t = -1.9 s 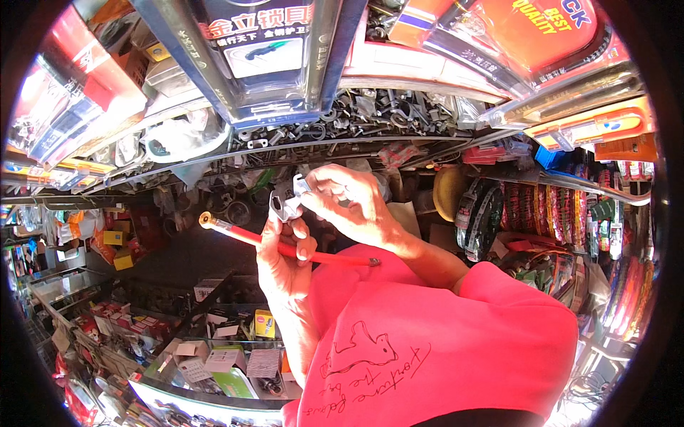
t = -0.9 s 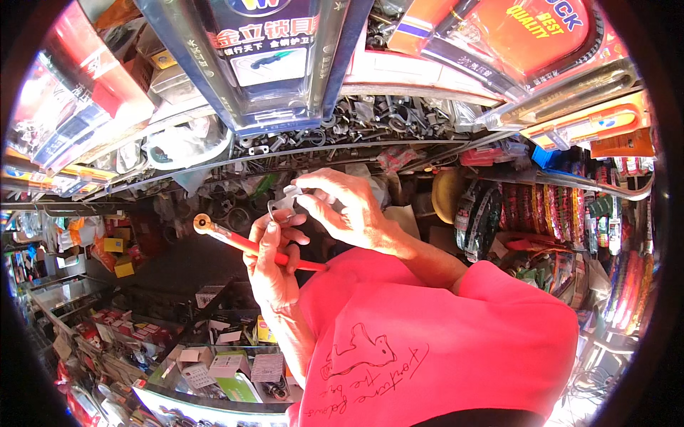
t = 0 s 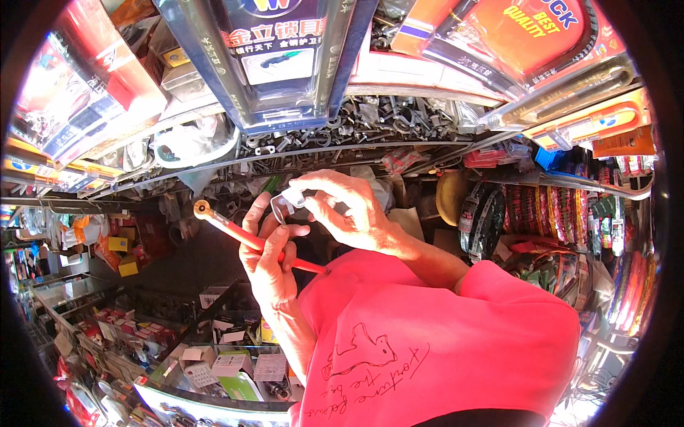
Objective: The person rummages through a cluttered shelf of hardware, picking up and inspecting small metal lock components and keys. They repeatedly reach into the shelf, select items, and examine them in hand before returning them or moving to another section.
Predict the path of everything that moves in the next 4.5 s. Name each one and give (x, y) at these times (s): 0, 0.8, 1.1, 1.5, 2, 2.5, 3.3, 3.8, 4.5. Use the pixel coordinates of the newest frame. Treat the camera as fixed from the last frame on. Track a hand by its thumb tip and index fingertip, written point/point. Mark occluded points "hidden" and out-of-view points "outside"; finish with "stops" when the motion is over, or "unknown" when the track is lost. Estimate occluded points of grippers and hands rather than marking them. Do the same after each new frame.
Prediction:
red hose with brass eye fitting: (254, 242) (254, 245) (254, 245) (258, 244) (258, 246) (261, 246) (242, 263) (256, 251) (274, 235)
silver metal bracket with round hole: (285, 204) (286, 206) (288, 207) (288, 207) (287, 206) (291, 216) (276, 225) (293, 204) (313, 208)
left hand: (283, 229)/(265, 200) (279, 228)/(262, 203) (280, 227)/(262, 202) (282, 226)/(278, 203) (274, 226)/(276, 204) (275, 227)/(282, 205) (261, 221)/(253, 216) (278, 217)/(273, 209) (328, 224)/(298, 194)
right hand: (314, 201)/(299, 182) (312, 207)/(299, 185) (313, 207)/(299, 187) (309, 204)/(302, 184) (308, 205)/(303, 188) (311, 209)/(302, 191) (298, 233)/(290, 214) (311, 197)/(299, 190) (312, 183)/(304, 187)

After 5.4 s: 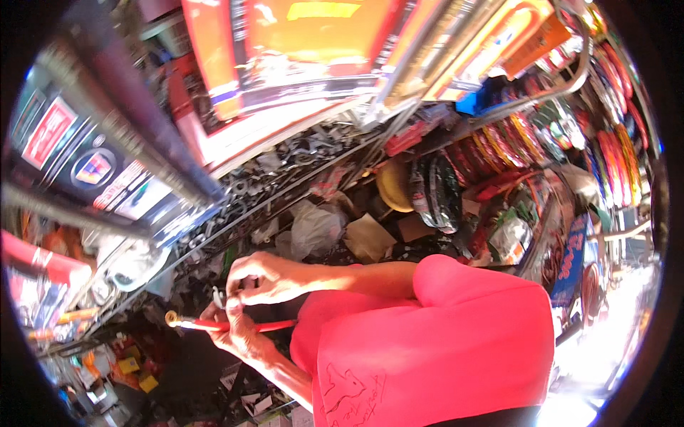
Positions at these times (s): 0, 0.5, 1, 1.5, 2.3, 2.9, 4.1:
red hose with brass eye fitting: (227, 326) (242, 320) (246, 314) (250, 315) (245, 321) stops
silver metal bracket with round hole: (220, 298) (244, 291) (259, 288) (263, 290) (252, 295) stops
left hand: (224, 302)/(219, 304) (237, 294)/(235, 292) (245, 285)/(241, 283) (249, 286)/(246, 285) (236, 295)/(236, 294) stops
right hand: (241, 299)/(236, 295) (263, 295)/(260, 291) (311, 147)/(315, 142) (347, 107)/(337, 97) (330, 118)/(333, 110) (350, 109)/(351, 104) (369, 85)/(363, 87)

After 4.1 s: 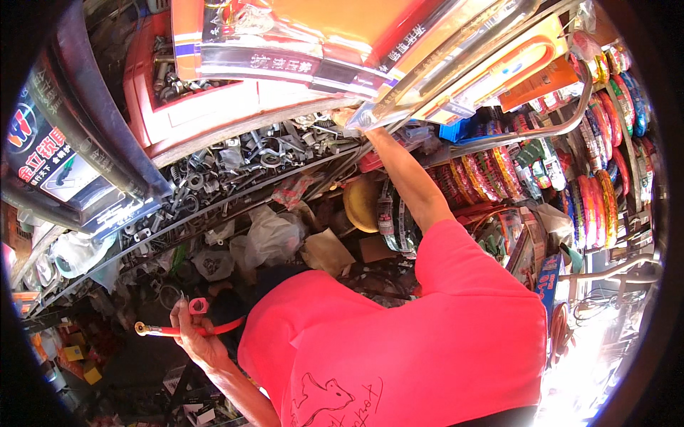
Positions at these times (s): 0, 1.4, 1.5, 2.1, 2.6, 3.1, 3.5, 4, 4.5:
red hose with brass eye fitting: (187, 332) (183, 332) (184, 331) (187, 325) (188, 328) (190, 327) (196, 315) (193, 317) (191, 321)
silver metal bracket with round hole: (197, 306) (196, 305) (198, 304) (205, 299) (204, 302) (205, 301) (220, 293) (215, 294) (211, 295)
left hand: (181, 304)/(182, 300) (179, 302)/(181, 304) (181, 303)/(182, 303) (188, 298)/(188, 296) (186, 299)/(187, 298) (189, 300)/(190, 298) (202, 290)/(202, 289) (197, 292)/(198, 290) (194, 295)/(195, 294)
right hand: (356, 93)/(349, 94) (302, 116)/(313, 99) (289, 115)/(298, 97) (271, 117)/(276, 108) (285, 143)/(292, 129) (280, 148)/(284, 129) (278, 115)/(279, 95) (275, 120)/(269, 104) (283, 98)/(276, 88)

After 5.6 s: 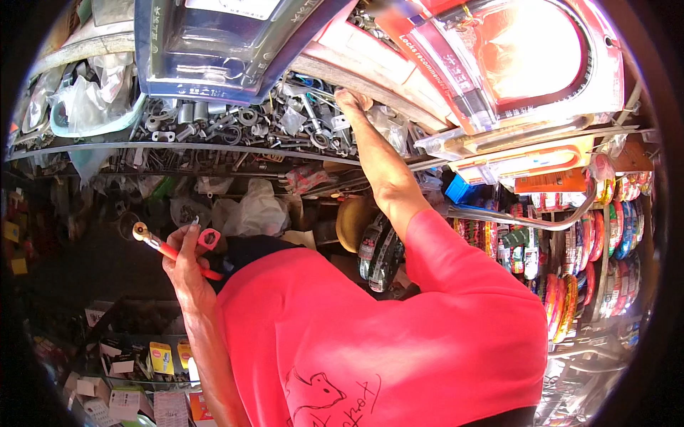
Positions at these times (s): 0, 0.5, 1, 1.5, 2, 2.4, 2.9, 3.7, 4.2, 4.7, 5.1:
shiny metal lock plate: hidden hidden hidden hidden hidden hidden hidden (321, 94) (330, 110) (304, 107) hidden
right hand: (338, 89)/(347, 84) (335, 87)/(344, 80) (341, 92)/(349, 85) (331, 97)/(339, 89) (346, 103)/(356, 94) (307, 81)/(319, 71) (293, 78)/(308, 69) (312, 85)/(321, 81) (322, 104)/(327, 100) (327, 103)/(321, 104) (326, 101)/(337, 85)

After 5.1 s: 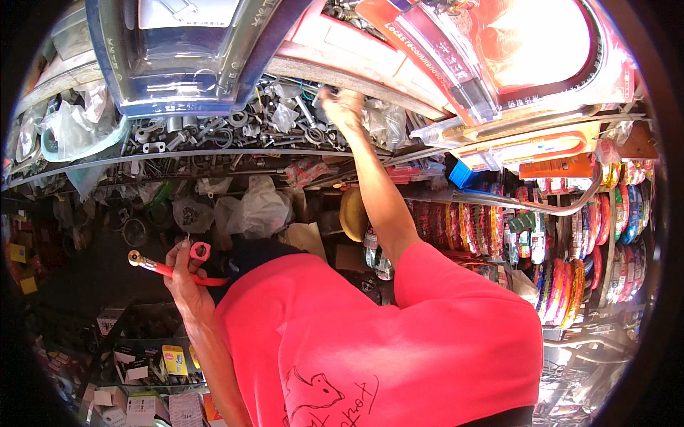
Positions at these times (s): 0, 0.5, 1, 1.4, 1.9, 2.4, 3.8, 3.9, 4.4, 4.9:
red hose with brass eye fitting: (172, 272) (174, 266) (176, 267) (182, 266) (191, 261) (187, 266) (175, 271) (173, 273) (168, 270) (183, 270)
silver metal bracket with round hole: (199, 251) (206, 247) (206, 245) (214, 246) (223, 247) (219, 249) (204, 250) (198, 251) (196, 248) (204, 247)
left hand: (182, 244)/(182, 242) (188, 240)/(188, 238) (189, 238)/(189, 236) (196, 239)/(196, 237) (208, 238)/(206, 239) (202, 240)/(201, 240) (186, 244)/(187, 243) (181, 245)/(181, 243) (180, 242)/(178, 240) (187, 243)/(188, 243)
right hand: (321, 94)/(331, 75) (314, 95)/(308, 82) (316, 100)/(310, 85) (312, 85)/(312, 75) (305, 74)/(303, 50) (311, 79)/(308, 62) (270, 90)/(280, 76) (265, 89)/(279, 80) (277, 95)/(284, 79) (260, 93)/(226, 92)

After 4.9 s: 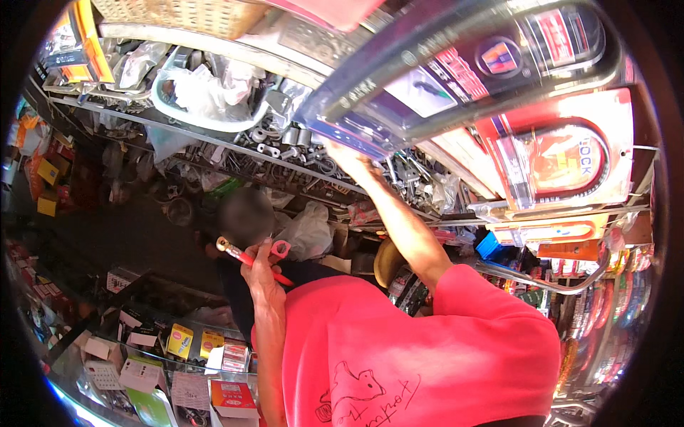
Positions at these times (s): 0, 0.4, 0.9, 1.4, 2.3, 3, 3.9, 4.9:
red hose with brass eye fitting: (252, 263) (206, 277) (217, 272) (242, 247) (226, 256) (226, 257) (248, 241) (249, 243)
silver metal bracket with round hole: (280, 249) (227, 253) (226, 248) (258, 224) (234, 232) (233, 233) (265, 221) (267, 224)
left hand: (266, 240)/(265, 241) (210, 250)/(212, 249) (208, 246)/(214, 239) (240, 221)/(244, 222) (217, 232)/(220, 231) (218, 233)/(221, 231) (248, 217)/(250, 217) (253, 221)/(251, 217)
right hand: (354, 136)/(328, 125) (313, 111)/(314, 112) (326, 102)/(331, 99) (353, 122)/(361, 112) (300, 102)/(303, 86) (351, 70)/(339, 68) (337, 123)/(333, 104) (363, 117)/(364, 111)

